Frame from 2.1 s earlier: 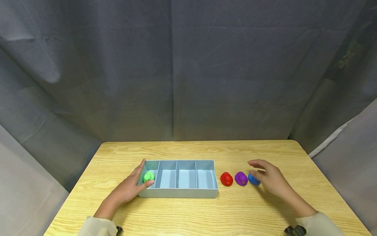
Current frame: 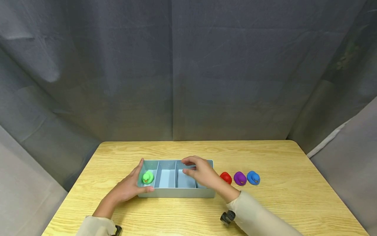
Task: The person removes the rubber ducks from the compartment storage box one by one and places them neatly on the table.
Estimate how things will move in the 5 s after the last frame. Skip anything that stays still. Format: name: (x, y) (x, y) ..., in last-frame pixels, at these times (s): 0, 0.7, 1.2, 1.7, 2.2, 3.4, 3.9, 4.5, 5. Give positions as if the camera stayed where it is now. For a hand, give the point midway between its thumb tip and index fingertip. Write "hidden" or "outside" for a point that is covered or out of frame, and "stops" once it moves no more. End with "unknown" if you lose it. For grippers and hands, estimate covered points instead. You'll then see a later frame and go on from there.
green rubber duck: (148, 177) (148, 177) (148, 177) (148, 177) (147, 178) (147, 173) (146, 171) (150, 168) (159, 166)
right hand: (187, 165) (166, 166) (156, 170) (152, 172) (152, 175) (153, 170) (153, 168) (157, 165) (166, 163)

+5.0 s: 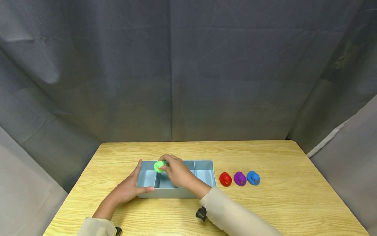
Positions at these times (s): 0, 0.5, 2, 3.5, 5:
green rubber duck: (159, 167) (170, 166) (210, 169) (258, 172) (267, 178)
right hand: (166, 164) (176, 162) (215, 165) (263, 168) (270, 174)

